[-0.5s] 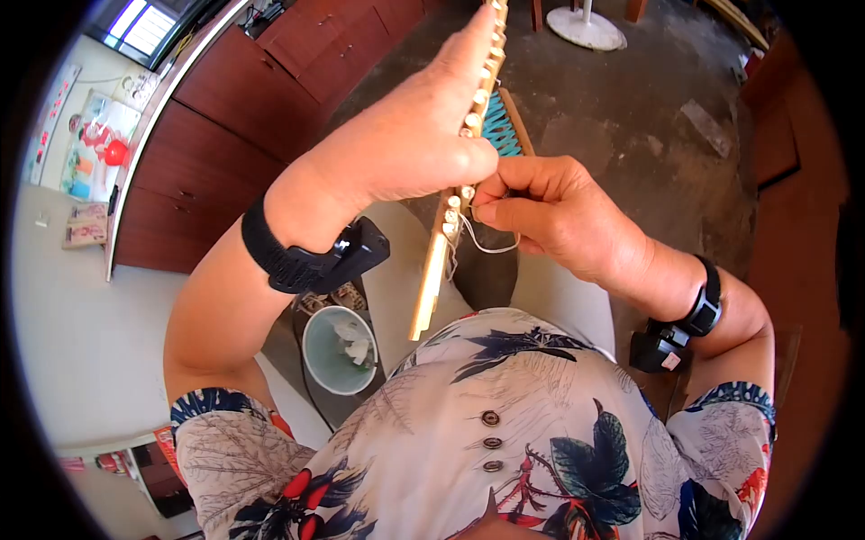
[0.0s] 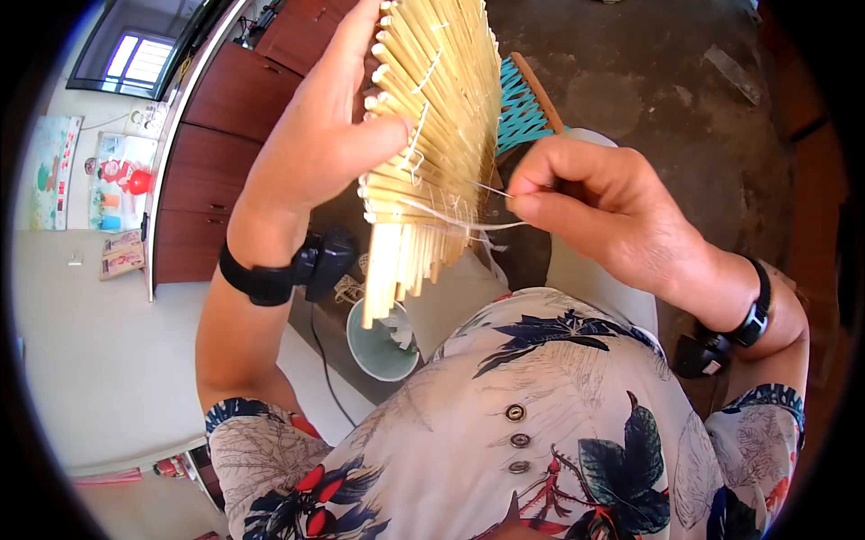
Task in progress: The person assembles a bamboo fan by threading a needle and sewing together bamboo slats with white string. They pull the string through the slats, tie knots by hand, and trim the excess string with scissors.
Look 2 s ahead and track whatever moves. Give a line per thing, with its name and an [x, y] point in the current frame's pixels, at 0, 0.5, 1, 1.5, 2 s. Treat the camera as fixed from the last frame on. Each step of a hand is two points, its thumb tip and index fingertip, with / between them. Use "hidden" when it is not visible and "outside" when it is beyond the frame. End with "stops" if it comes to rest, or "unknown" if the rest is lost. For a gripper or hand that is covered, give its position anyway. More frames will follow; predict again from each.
bamboo slat fan: [435, 142] [417, 137] [392, 156] [400, 156] [453, 153]
sewing needle: [495, 190] [421, 199] [392, 223] hidden hidden
white string: [476, 227] [425, 230] [395, 258] [461, 259] [521, 260]
left hand: [422, 123]/outside [413, 102]/outside [366, 134]/[336, 10] [372, 139]/[341, 4] [367, 194]/[400, 43]
right hand: [521, 202]/[525, 210] [443, 209]/[442, 215] [411, 229]/[417, 243] unknown

